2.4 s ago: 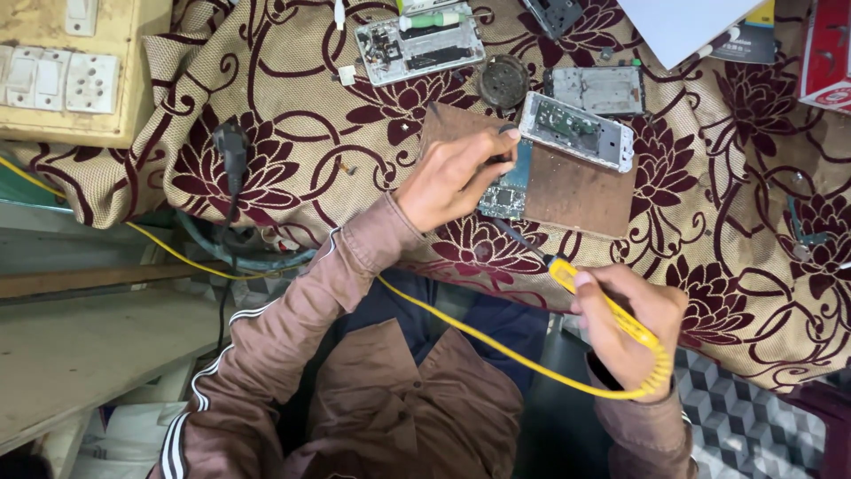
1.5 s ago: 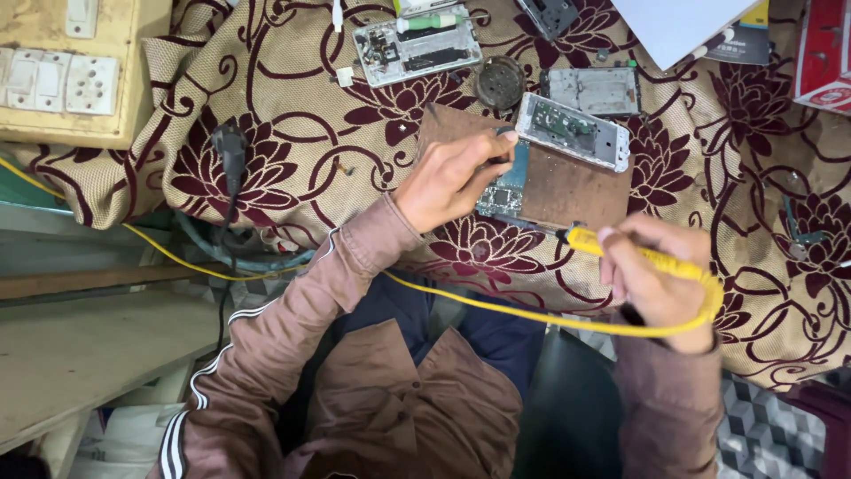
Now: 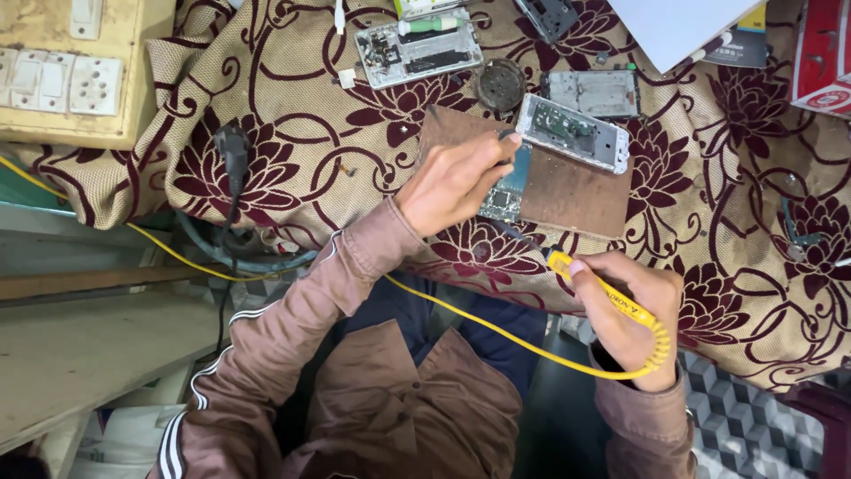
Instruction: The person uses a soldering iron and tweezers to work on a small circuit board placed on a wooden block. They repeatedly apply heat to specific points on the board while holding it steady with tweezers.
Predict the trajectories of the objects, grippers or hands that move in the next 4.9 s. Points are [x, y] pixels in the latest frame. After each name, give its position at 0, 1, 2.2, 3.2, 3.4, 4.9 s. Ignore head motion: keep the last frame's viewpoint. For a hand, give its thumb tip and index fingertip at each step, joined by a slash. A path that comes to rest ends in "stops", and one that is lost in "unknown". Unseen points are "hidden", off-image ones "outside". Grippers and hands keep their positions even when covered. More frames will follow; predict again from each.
yellow soldering iron: [598, 286] [615, 270] [615, 279] [617, 285] [617, 284] [598, 293]
right hand: [580, 270]/[574, 270] [608, 255]/[600, 273] [603, 269]/[597, 275] [608, 271]/[604, 274] [607, 271]/[604, 275] [582, 290]/[582, 281]

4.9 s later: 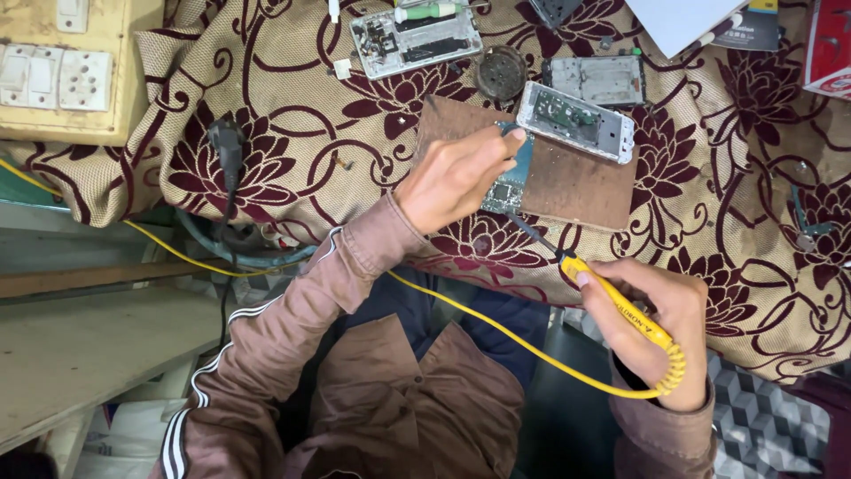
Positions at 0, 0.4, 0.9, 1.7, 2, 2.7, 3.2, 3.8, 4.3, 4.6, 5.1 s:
yellow soldering iron: [604, 291] [625, 284] [625, 284] [625, 284] [628, 285] [619, 284] stops
right hand: [587, 288]/[587, 279] [617, 268]/[610, 272] [617, 268]/[611, 274] [611, 272]/[606, 269] [619, 271]/[614, 270] [599, 283]/[594, 270] [608, 265]/[604, 287] [593, 282]/[588, 276] [591, 283]/[585, 279] [610, 270]/[606, 298] [595, 277]/[587, 276]

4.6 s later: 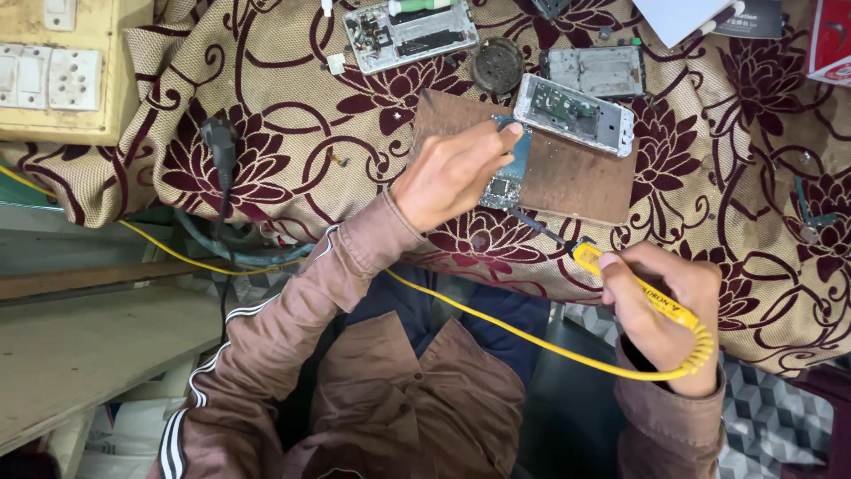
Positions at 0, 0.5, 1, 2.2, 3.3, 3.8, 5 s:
right hand: [610, 267]/[606, 296] [595, 274]/[587, 273] [603, 274]/[596, 280] [606, 267]/[604, 265] [597, 271]/[599, 269] [598, 277]/[593, 277] [595, 266]/[599, 265]

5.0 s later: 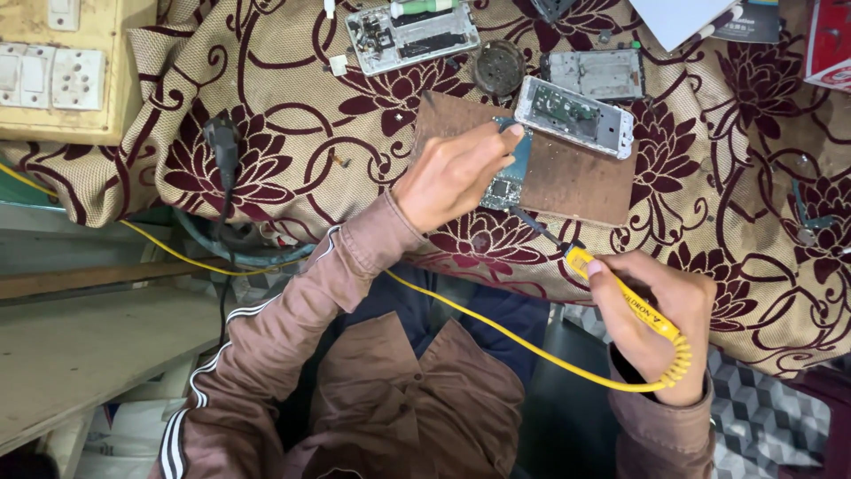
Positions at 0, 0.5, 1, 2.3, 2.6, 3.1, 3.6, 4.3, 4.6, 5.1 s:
yellow soldering iron: [606, 282] [615, 283] [606, 286] [613, 289] [611, 291] [611, 290] [618, 288] [617, 276] [625, 279] [625, 279]
left hand: [508, 163]/[520, 127] [507, 162]/[519, 127] [508, 162]/[518, 128] [501, 160]/[506, 113] [501, 159]/[501, 118] [502, 163]/[507, 114] [501, 163]/[504, 119] stops
right hand: [596, 267]/[599, 266] [603, 269]/[603, 263] [595, 269]/[602, 265] [601, 276]/[606, 269] [597, 271]/[605, 271] [597, 270]/[602, 269] [605, 272]/[609, 270] [601, 270]/[599, 276] [614, 263]/[613, 267] [614, 266]/[615, 270]

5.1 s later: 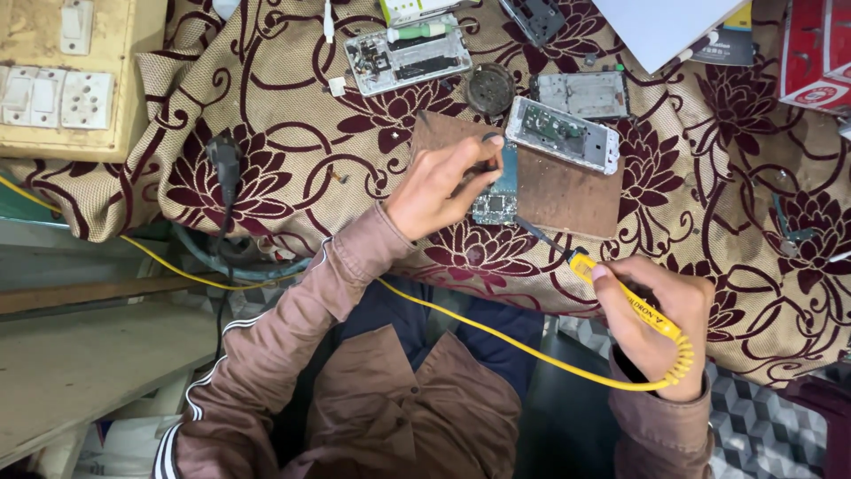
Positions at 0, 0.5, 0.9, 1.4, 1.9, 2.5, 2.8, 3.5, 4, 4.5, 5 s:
yellow soldering iron: [612, 287] [601, 291] [597, 296] [592, 295] [594, 289] [585, 295] [600, 290] [589, 292] [592, 293] [586, 294] [594, 300]
right hand: [601, 275]/[602, 279] [580, 288]/[581, 270] [581, 289]/[584, 285] [579, 279]/[585, 275] [588, 270]/[590, 278] [577, 275]/[583, 278] [591, 272]/[597, 273] [573, 280]/[579, 277] [576, 279]/[582, 273] [572, 289]/[576, 274] [582, 292]/[586, 278]

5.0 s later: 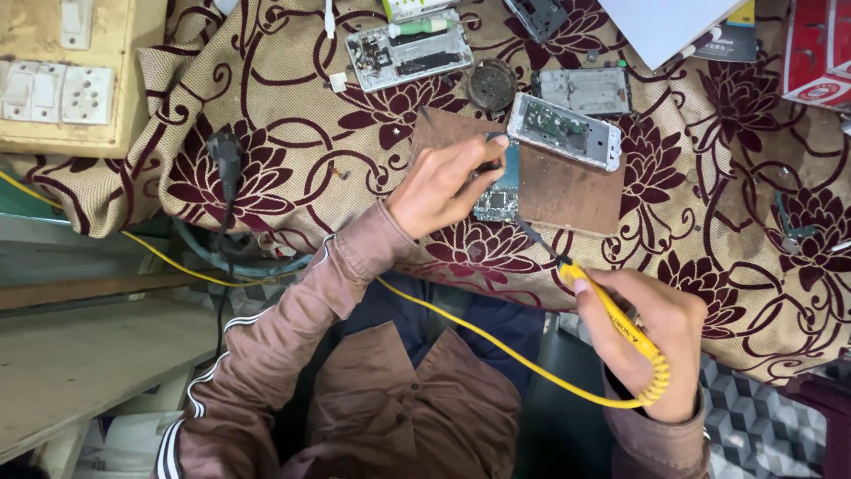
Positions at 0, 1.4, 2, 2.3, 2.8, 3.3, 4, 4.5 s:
yellow soldering iron: [597, 298] [581, 293] [578, 288] stops
right hand: [585, 290]/[589, 276] [569, 279]/[576, 271] [567, 276]/[577, 270] [566, 277]/[573, 268] [566, 275]/[574, 265] [564, 274]/[572, 266] [554, 277]/[562, 266] [563, 275]/[567, 268]

